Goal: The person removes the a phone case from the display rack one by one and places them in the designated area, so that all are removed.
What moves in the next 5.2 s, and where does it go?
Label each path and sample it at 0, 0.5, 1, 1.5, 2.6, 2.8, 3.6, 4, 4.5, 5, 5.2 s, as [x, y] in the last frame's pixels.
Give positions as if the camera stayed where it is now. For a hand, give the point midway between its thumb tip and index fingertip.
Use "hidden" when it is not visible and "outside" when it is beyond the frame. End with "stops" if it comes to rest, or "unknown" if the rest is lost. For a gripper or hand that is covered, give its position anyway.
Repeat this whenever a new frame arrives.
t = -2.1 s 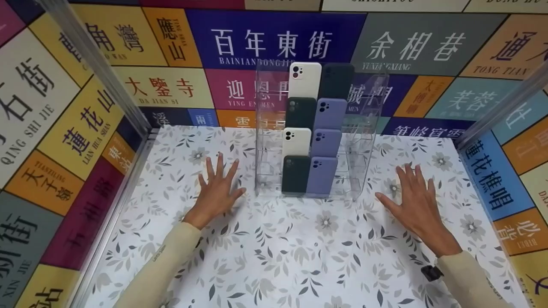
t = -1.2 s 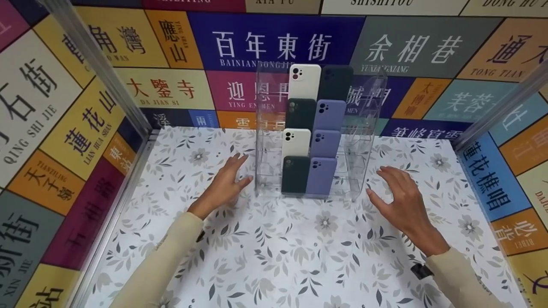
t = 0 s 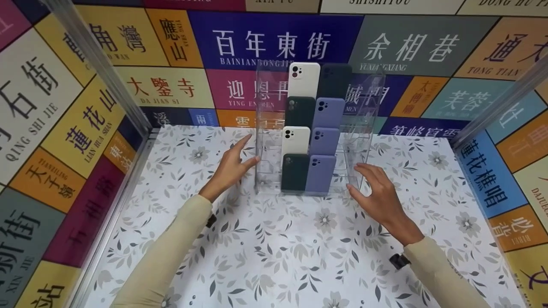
purple phone case: [320, 175] [320, 175] [320, 175] [320, 175] [320, 174] [320, 177] [323, 178] [311, 189] [295, 201] [283, 209] [279, 212]
left hand: [261, 141] [263, 131] [267, 122] [267, 119] stops
right hand: [356, 173] [346, 171] [339, 168] [337, 163] [336, 160] [337, 162] [342, 165] [328, 173] [312, 180] [298, 186] [293, 188]

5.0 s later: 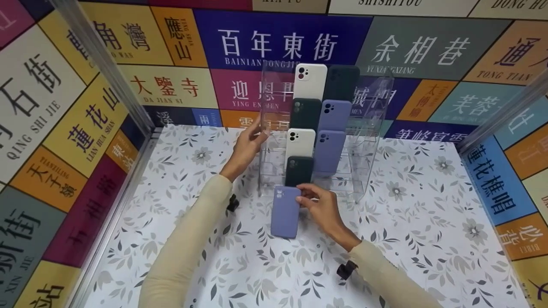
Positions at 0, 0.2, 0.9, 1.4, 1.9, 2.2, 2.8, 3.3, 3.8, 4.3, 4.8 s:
purple phone case: [286, 212] [282, 215] [262, 223] [258, 229] stops
right hand: [302, 189] [297, 191] [277, 198] [272, 203] [272, 204] [276, 202] [293, 195] [308, 190] [319, 180] [321, 167] [318, 161]

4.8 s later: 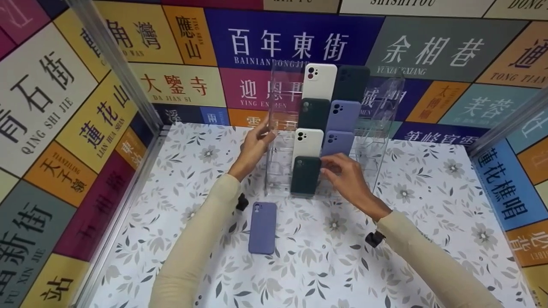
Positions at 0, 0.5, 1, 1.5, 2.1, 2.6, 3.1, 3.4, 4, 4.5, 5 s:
dark green phone case: [306, 176] [306, 176] [305, 176] [307, 177] [317, 175] [320, 185] [318, 202] [314, 210] [306, 224] [299, 227] [293, 228]
right hand: [326, 161] [324, 159] [322, 160] [322, 163] [336, 159] [340, 165] [336, 178] [331, 186] [322, 197] [315, 202] [309, 203]

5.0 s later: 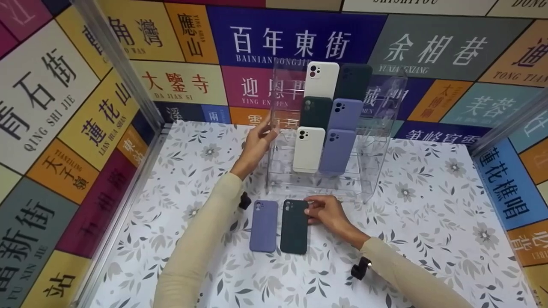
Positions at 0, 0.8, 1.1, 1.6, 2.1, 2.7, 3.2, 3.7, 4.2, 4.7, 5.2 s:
right hand: [310, 201] [302, 201] [301, 201] [303, 202] [320, 197] [344, 191] [359, 183] [364, 171] [365, 153] [365, 138] [361, 133]

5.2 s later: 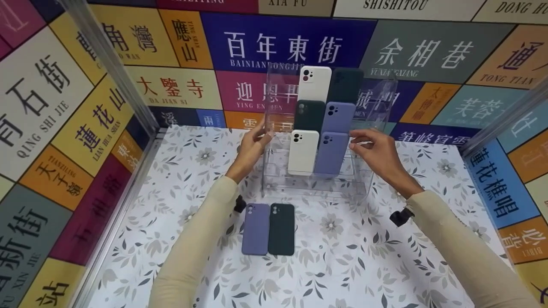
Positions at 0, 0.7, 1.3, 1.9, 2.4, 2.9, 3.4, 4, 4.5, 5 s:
purple phone case: [331, 153] [331, 154] [335, 154] [340, 156] [337, 167] [338, 177] [337, 190] [333, 202] [328, 214] [322, 222]
right hand: [354, 135] [350, 137] [354, 138] [360, 138] [357, 149] [356, 161] [355, 172] [351, 182] [345, 190] [339, 197]

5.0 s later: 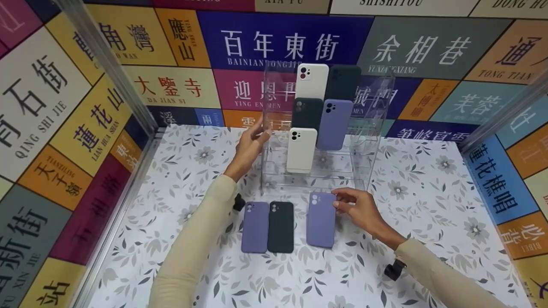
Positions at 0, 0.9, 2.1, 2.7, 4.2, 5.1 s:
purple phone case: [321, 220] [311, 228] [301, 228] stops
right hand: [337, 194] [325, 200] [315, 202] [311, 202] [357, 178] [353, 158]

